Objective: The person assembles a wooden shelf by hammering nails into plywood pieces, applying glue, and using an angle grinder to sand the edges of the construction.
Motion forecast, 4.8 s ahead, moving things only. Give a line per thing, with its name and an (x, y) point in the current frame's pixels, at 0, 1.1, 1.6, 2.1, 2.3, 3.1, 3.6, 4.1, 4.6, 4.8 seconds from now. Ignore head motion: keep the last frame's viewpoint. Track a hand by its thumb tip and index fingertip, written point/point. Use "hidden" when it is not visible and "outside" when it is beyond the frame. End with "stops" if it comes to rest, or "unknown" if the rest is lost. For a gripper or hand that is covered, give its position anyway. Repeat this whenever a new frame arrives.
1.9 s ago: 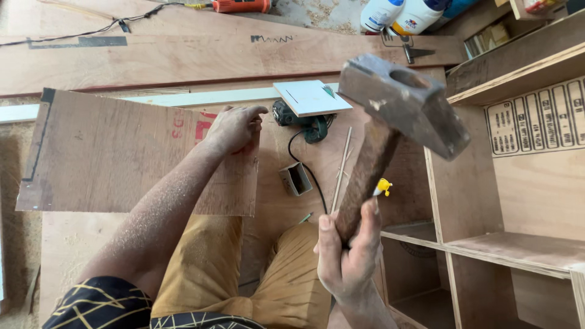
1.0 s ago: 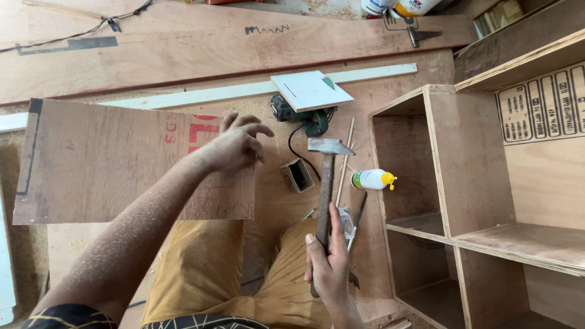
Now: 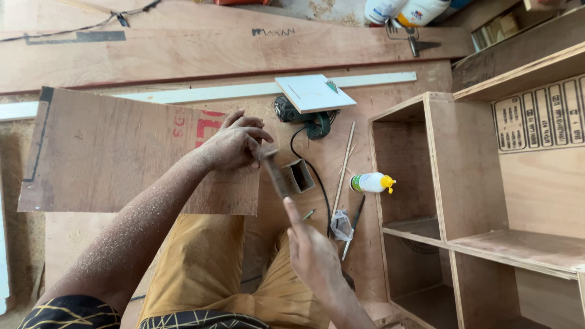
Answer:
hammer with wooden handle: (279, 181) (393, 201) (369, 209) (304, 196) (299, 180) (273, 187) (286, 194) (271, 236) (277, 239) (277, 239)
U-shaped plywood assembly with red lettering: (142, 155) (146, 160) (142, 160) (143, 159) (145, 157) (139, 157) (143, 159) (147, 160) (157, 160) (157, 160)
left hand: (258, 165)/(256, 162) (260, 128)/(259, 110) (258, 127)/(254, 112) (258, 125)/(254, 114) (258, 124)/(255, 115) (257, 125)/(253, 113) (258, 126)/(254, 114) (252, 121)/(250, 107) (247, 172)/(254, 137) (243, 221)/(240, 182)
right hand: (291, 233)/(303, 202) (327, 240)/(373, 228) (321, 249)/(356, 236) (291, 228)/(296, 208) (294, 231)/(302, 206) (284, 223)/(283, 203) (282, 231)/(290, 206) (270, 257)/(268, 240) (296, 186)/(297, 178) (302, 187)/(298, 173)

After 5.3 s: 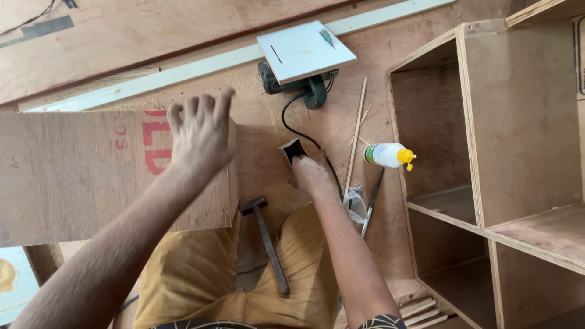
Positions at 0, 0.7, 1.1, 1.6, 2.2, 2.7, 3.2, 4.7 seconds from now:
hammer with wooden handle: (267, 241) (267, 241) (267, 241) (267, 241) (267, 241) (267, 241) (267, 241) (245, 154)
U-shaped plywood assembly with red lettering: (108, 175) (108, 175) (108, 175) (108, 175) (108, 175) (108, 175) (108, 175) (83, 180)
left hand: (215, 133)/(227, 93) (200, 185)/(190, 153) (195, 190)/(191, 166) (195, 193)/(192, 174) (189, 195)/(189, 177) (232, 195)/(233, 176) (257, 194)/(262, 170) (213, 122)/(209, 95)
right hand: (291, 182)/(296, 166) (287, 191)/(297, 173) (286, 185)/(299, 164) (288, 184)/(301, 160) (292, 182)/(302, 161) (294, 191)/(303, 162) (270, 237)/(271, 196) (266, 218)/(269, 177)

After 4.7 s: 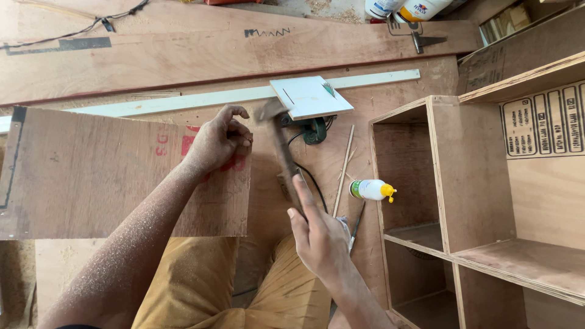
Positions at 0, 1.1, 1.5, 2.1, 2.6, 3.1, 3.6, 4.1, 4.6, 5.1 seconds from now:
hammer with wooden handle: (285, 160) (287, 166) (275, 170) (278, 168) (281, 169) (278, 165) (276, 168) (279, 183) (257, 211) (282, 222)
U-shaped plywood assembly with red lettering: (126, 176) (125, 175) (128, 178) (123, 175) (127, 172) (126, 173) (126, 176) (125, 179) (120, 183) (156, 169)
left hand: (243, 138)/(244, 116) (239, 129)/(245, 112) (237, 130)/(242, 119) (234, 128)/(236, 118) (236, 128)/(240, 120) (228, 128)/(235, 117) (229, 131)/(234, 118) (226, 134)/(230, 122) (222, 141)/(227, 123) (231, 142)/(240, 129)
right hand: (294, 215)/(303, 179) (294, 212)/(299, 176) (291, 214)/(301, 181) (287, 214)/(293, 181) (287, 212)/(297, 181) (284, 210)/(291, 180) (279, 211)/(286, 182) (278, 226)/(281, 198) (257, 213)/(261, 201) (257, 146)/(253, 144)

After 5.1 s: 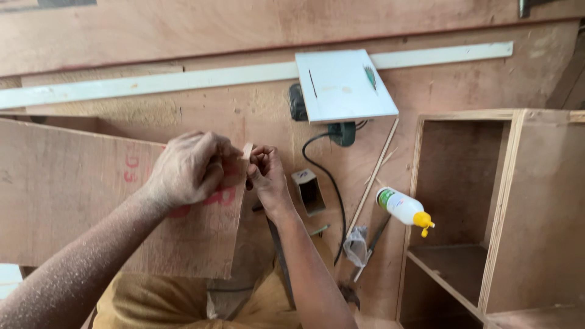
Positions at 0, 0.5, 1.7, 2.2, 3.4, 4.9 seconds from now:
hammer with wooden handle: (278, 247) (278, 247) (267, 274) (262, 283) hidden (267, 322)
U-shaped plywood assembly with red lettering: (110, 203) (105, 212) (85, 237) (85, 237) (98, 285) (81, 275)
left hand: (212, 165)/(225, 150) (205, 157)/(219, 139) (97, 324)/(89, 315) (91, 279)/(107, 261) (87, 292)/(81, 267) (7, 283)/(0, 269)
right hand: (250, 167)/(253, 152) (236, 286)/(257, 215) (280, 296)/(284, 286) (270, 301)/(273, 289) (242, 287)/(254, 266) (219, 304)/(240, 295)

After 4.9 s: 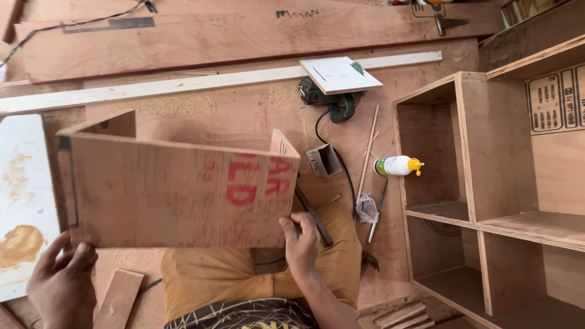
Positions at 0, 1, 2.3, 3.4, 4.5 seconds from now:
hammer with wooden handle: (312, 213) (312, 213) (312, 213) (293, 215) (323, 191)
U-shaped plywood assembly with red lettering: (181, 192) (189, 157) (187, 161) (173, 171) (184, 148)
left hand: (81, 248)/(69, 240) (98, 198)/(86, 188) (113, 153)/(111, 149) (166, 209)/(165, 200) (187, 143)/(185, 142)
right hand: (280, 221)/(290, 219) (285, 214)/(296, 197) (290, 202)/(296, 193) (294, 226)/(300, 211) (341, 205)/(343, 188)

